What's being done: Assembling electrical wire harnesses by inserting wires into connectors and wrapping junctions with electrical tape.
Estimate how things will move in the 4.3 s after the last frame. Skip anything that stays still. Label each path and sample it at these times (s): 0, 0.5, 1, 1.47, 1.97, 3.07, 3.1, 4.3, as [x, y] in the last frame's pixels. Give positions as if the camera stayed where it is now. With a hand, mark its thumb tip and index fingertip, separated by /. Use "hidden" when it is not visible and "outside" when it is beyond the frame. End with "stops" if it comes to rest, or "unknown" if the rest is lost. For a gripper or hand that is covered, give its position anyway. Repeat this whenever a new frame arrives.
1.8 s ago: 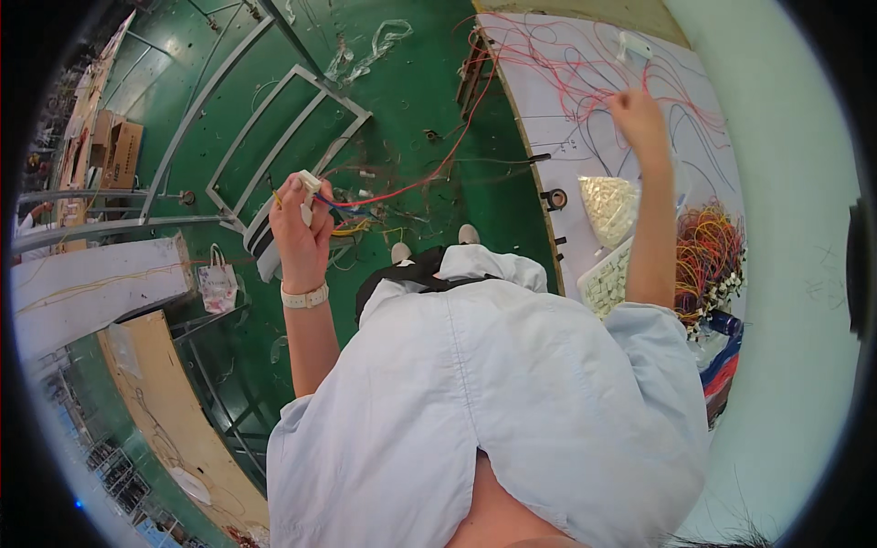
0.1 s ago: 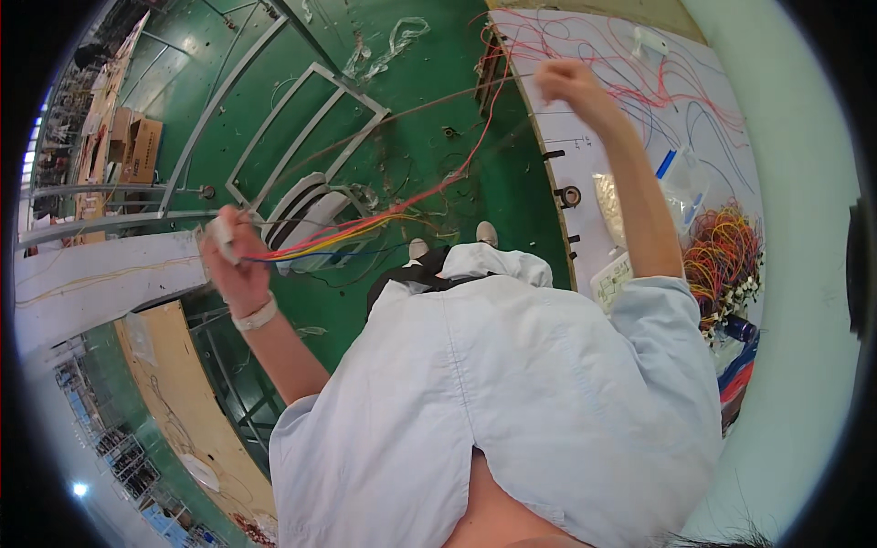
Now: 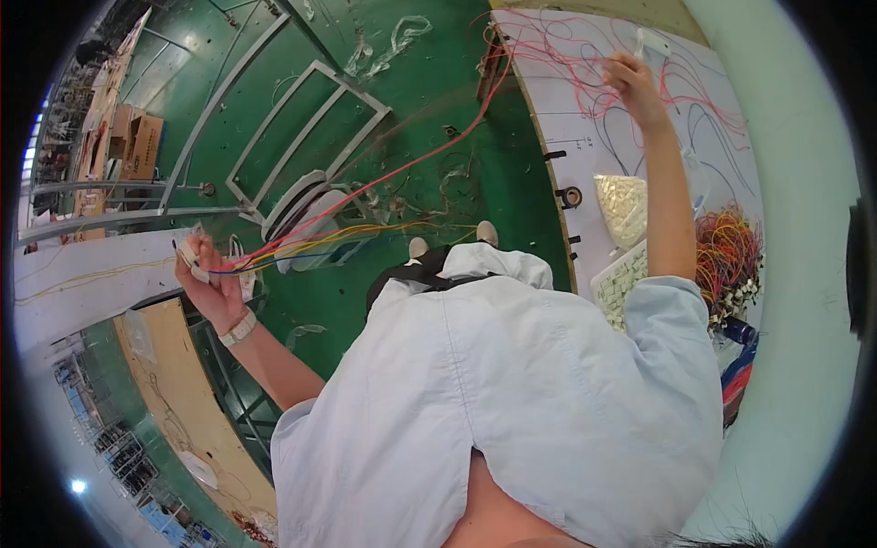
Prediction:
multicolored wire harness with white connectors: [219, 269] [288, 226] [334, 205] [209, 216] [319, 167] [283, 177] [280, 180] [370, 153]
left hand: [190, 247]/[203, 232] [244, 199]/[267, 201] [287, 180]/[316, 176] [174, 231]/[185, 223] [276, 148]/[301, 149] [251, 160]/[267, 159] [247, 164]/[263, 164] [329, 137]/[362, 136]
right hand: [601, 60]/[600, 71] [592, 4]/[578, 0] [455, 111]/[445, 125] [711, 107]/[715, 130] [556, 90]/[546, 96] [776, 130]/[772, 148] [778, 140]/[774, 158] [401, 148]/[401, 141]

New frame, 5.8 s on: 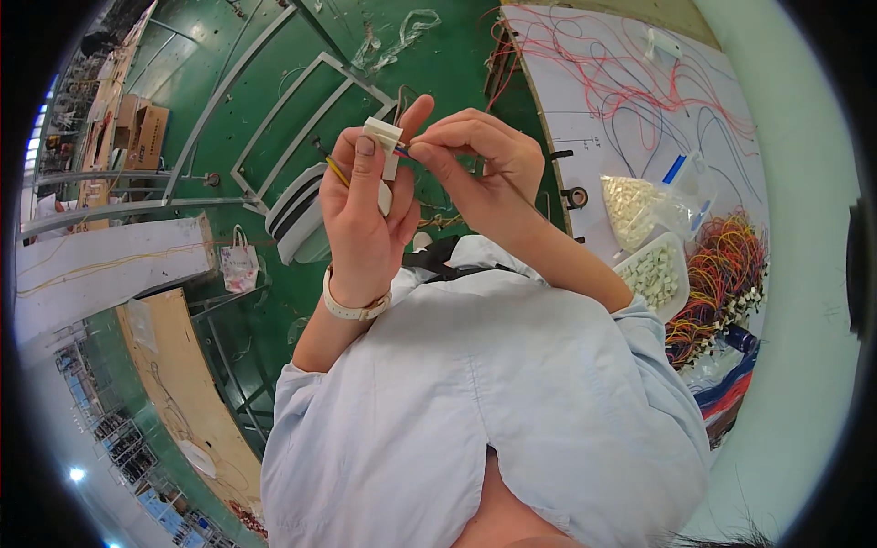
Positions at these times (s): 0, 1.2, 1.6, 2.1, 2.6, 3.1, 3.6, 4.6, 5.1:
multicolored wire harness with white connectors: [396, 147] [415, 143] [424, 152] [374, 131] [393, 141] [391, 141] [392, 151] [201, 164] [340, 134]
left hand: [360, 135]/[393, 135] [370, 119]/[404, 122] [385, 128]/[413, 125] [331, 119]/[355, 118] [362, 129]/[394, 128] [349, 132]/[387, 131] [354, 133]/[383, 136] [168, 179]/[180, 171] [302, 114]/[324, 119]
right hand: [421, 153]/[424, 140] [434, 147]/[445, 92] [441, 130]/[431, 140] [436, 203]/[438, 171] [414, 194]/[416, 191] [410, 197]/[401, 189] [421, 197]/[425, 193] [749, 222]/[743, 240] [616, 153]/[606, 145]

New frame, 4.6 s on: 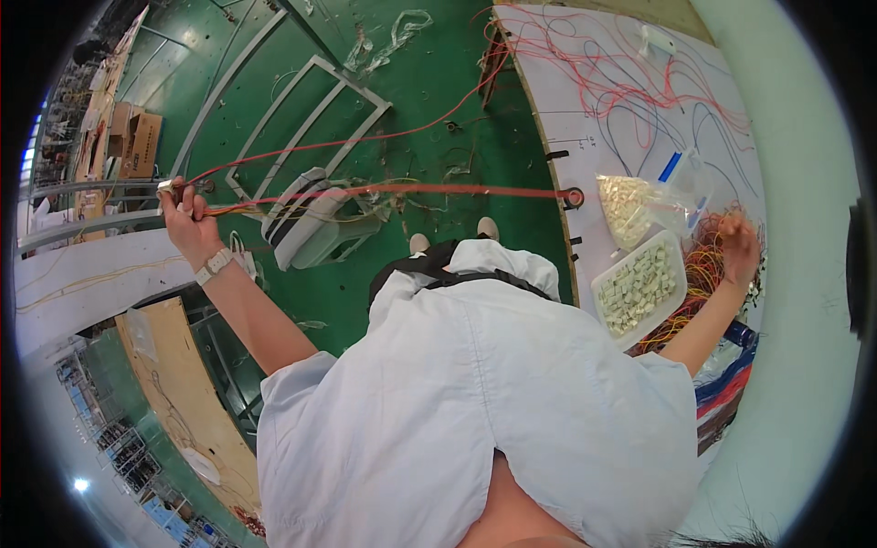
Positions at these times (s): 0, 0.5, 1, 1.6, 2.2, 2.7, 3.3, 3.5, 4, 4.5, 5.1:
multicolored wire harness with white connectors: [192, 184] [330, 148] [418, 159] [439, 162] [456, 171] [472, 185] [474, 142] [503, 152] [484, 159] [479, 170] [475, 174]
black electrical tape roll: [573, 197] [573, 197] [573, 197] [573, 197] [573, 197] [573, 197] [525, 197] [507, 209] [489, 217] [498, 198] [491, 203]
left hand: [161, 194]/[173, 185] [292, 127]/[314, 131] [375, 143]/[400, 151] [392, 148]/[421, 157] [423, 159]/[446, 162] [463, 179]/[467, 197] [471, 147]/[478, 158] [499, 155]/[499, 161] [476, 158]/[484, 169] [474, 176]/[471, 179] [475, 184]/[470, 184]
right hand: [747, 220]/[742, 239] [613, 159]/[602, 151] [449, 145]/[445, 143] [467, 153]/[473, 151] [479, 163]/[485, 163] [524, 176]/[523, 166] [537, 206]/[533, 206] [524, 215]/[514, 217] [514, 211]/[516, 209] [498, 160]/[502, 157] [486, 163]/[491, 158]

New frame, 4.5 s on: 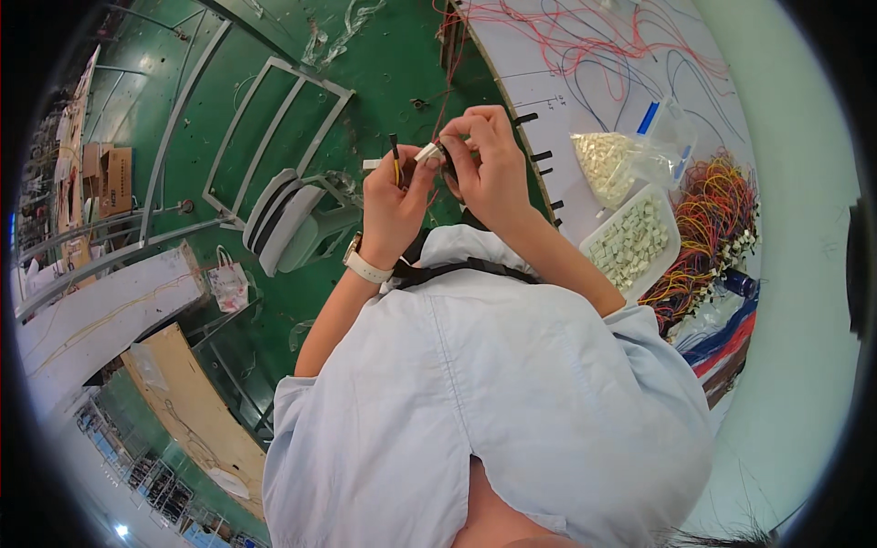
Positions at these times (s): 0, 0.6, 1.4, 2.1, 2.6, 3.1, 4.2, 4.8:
multicolored wire harness with white connectors: [433, 151] [428, 157] [440, 167] [441, 172] [428, 214] [414, 202] [418, 206] [433, 178]
black electrical tape roll: [455, 178] [448, 185] [461, 201] [425, 153] [423, 180] [445, 222] hidden [462, 218]
left hand: [430, 158]/[428, 161] [431, 167]/[426, 167] [442, 177]/[424, 175] [424, 180]/[423, 191] [429, 228]/[414, 217] [408, 216]/[404, 199] [405, 214]/[400, 204] [422, 178]/[414, 185]
right hand: [451, 138]/[455, 134] [438, 143]/[442, 137] [465, 159]/[440, 154] [460, 177]/[461, 135] [446, 188]/[429, 152] [455, 204]/[430, 188] [439, 199]/[455, 179] [447, 186]/[477, 182]

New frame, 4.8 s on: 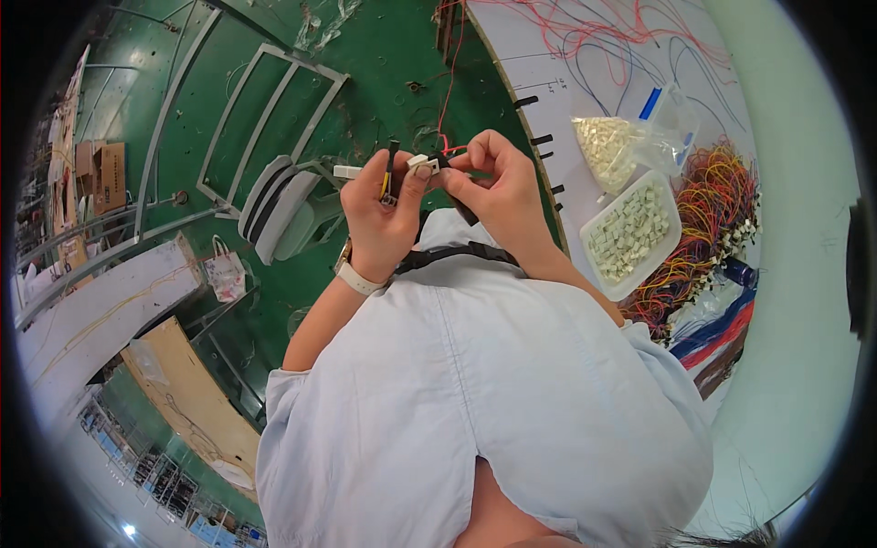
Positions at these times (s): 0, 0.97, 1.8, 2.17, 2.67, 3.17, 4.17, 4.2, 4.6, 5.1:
multicolored wire harness with white connectors: [433, 164] [458, 183] [443, 166] [437, 164] [423, 170] [434, 166] [424, 211] [424, 215] [427, 189] [427, 205]
black electrical tape roll: [465, 207] [450, 157] [459, 187] [456, 185] [445, 167] [419, 142] [437, 188] [441, 192] [467, 212] [442, 154]
left hand: [421, 165]/[414, 172] [450, 193]/[438, 183] [422, 180]/[433, 145] [416, 176]/[425, 148] [419, 170]/[425, 175] [417, 167]/[428, 177] [413, 188]/[427, 206] [414, 189]/[427, 205] [406, 187]/[401, 208] [408, 201]/[414, 222]
right hand: [448, 173]/[480, 169] [476, 158]/[450, 151] [468, 182]/[439, 152] [455, 170]/[440, 135] [467, 173]/[454, 171] [455, 167]/[441, 124] [458, 183]/[433, 166] [467, 176]/[442, 168] [453, 185]/[435, 152] [472, 186]/[440, 162]

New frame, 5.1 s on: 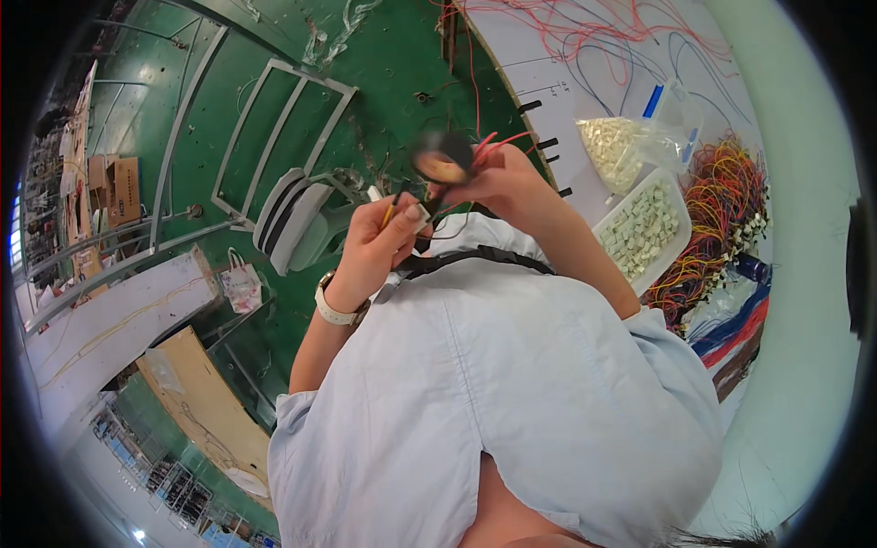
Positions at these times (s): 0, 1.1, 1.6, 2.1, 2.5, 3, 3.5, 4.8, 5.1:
multicolored wire harness with white connectors: [430, 208] [454, 209] [445, 210] [455, 223] [436, 208] [461, 209] [449, 207] [452, 201] [462, 229]
black electrical tape roll: [443, 158] [439, 165] [465, 205] [486, 208] [467, 214] [468, 152] [512, 204] [505, 195] [486, 206]
left hand: [412, 205]/[419, 225] [457, 235]/[454, 247] [440, 226]/[436, 239] [453, 238]/[448, 261] [425, 217]/[425, 231] [450, 223]/[440, 247] [432, 213]/[434, 230] [435, 205]/[433, 240] [445, 227]/[438, 259]
right hand: [473, 188]/[441, 166] [456, 189]/[442, 138] [478, 217]/[441, 177] [473, 170]/[453, 178] [485, 214]/[445, 181] [479, 176]/[479, 127] [552, 153]/[465, 174] [518, 220]/[474, 177] [485, 165]/[478, 125]

